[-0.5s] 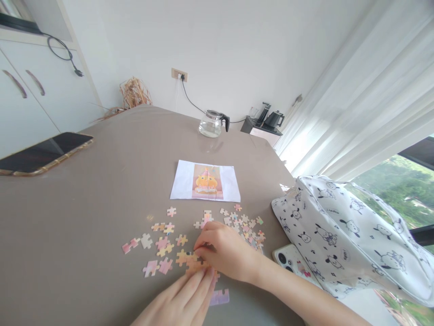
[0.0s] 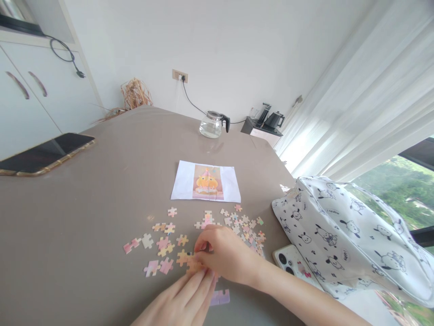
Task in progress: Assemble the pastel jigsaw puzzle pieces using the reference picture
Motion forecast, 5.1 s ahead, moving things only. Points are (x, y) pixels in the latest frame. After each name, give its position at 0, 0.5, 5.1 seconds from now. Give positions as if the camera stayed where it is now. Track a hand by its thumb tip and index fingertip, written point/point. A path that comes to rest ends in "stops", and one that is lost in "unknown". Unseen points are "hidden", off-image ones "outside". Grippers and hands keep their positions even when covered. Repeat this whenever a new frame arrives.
right hand: (200, 255)/(195, 257) (200, 257)/(185, 257) (185, 260)/(191, 256)

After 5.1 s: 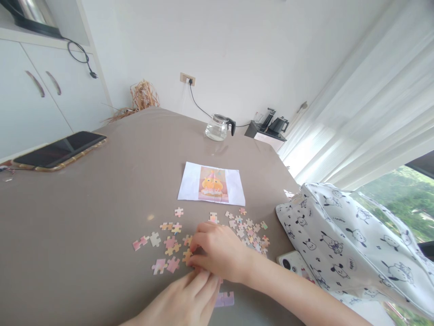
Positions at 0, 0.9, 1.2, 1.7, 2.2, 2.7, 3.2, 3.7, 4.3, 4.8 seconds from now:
joined yellow-orange puzzle pieces: hidden (205, 246) (204, 246) (207, 245) (207, 245) (211, 244) (216, 245) stops
assembled orange puzzle section: (195, 263) (209, 273) stops
left hand: (203, 309)/(219, 284) (209, 309)/(197, 260) (206, 312)/(196, 260) (213, 298)/(201, 255) (211, 293)/(202, 257) (215, 301)/(204, 262) (195, 311)/(204, 259) (195, 321)/(204, 252) (197, 318)/(206, 254) (208, 321)/(206, 253)
right hand: (190, 260)/(195, 256) (211, 249)/(210, 250) (212, 249)/(210, 249) (212, 246)/(209, 249) (214, 245)/(210, 250) (220, 263)/(214, 260) (207, 302)/(210, 283) (229, 245)/(225, 242) stops

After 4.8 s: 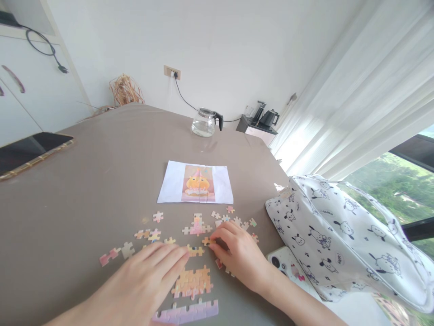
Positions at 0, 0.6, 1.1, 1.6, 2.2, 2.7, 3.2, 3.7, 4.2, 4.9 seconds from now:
orange puzzle piece: (206, 241) (200, 242) (192, 243) (192, 242) (197, 240) (197, 242) (196, 243) (195, 242) (196, 240) (186, 239)
left hand: outside/(190, 260) (188, 311)/(196, 256) outside/(193, 261) outside/(194, 263) outside/(193, 262) outside/(194, 260) outside/(194, 258) outside/(193, 260) outside/(194, 259) outside/(196, 263)
right hand: (216, 243)/(212, 245) (208, 244)/(204, 246) (201, 243)/(197, 245) (202, 241)/(196, 244) (206, 237)/(202, 243) (207, 239)/(207, 247) (206, 239)/(205, 247) (205, 239)/(201, 245) (205, 237)/(202, 243) (196, 236)/(193, 244)

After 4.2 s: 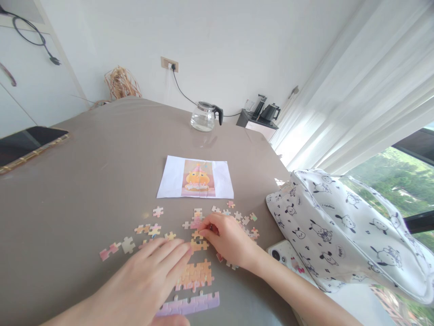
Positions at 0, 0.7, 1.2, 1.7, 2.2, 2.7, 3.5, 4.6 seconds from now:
joined yellow-orange puzzle pieces: (200, 245) (198, 244) (201, 244) (199, 247) (206, 246) (209, 245) (199, 236) (198, 236)
orange puzzle piece: (197, 235) (186, 234) (197, 230) hidden hidden hidden hidden hidden
pale yellow and pink puzzle piece: (155, 229) (155, 229) (157, 230) (159, 231) (161, 231) (186, 239) (187, 237) (189, 235)
left hand: outside/(194, 253) outside/(197, 257) (149, 234)/(161, 229) (149, 228)/(150, 236) (162, 223)/(158, 232) (188, 232)/(194, 237) (189, 231)/(181, 241) (189, 228)/(185, 235)
right hand: (206, 232)/(202, 238) (196, 231)/(193, 238) (205, 227)/(199, 232) (210, 242)/(189, 250) (226, 244)/(199, 248) (222, 239)/(209, 243) (199, 234)/(197, 237) (194, 238)/(199, 237)

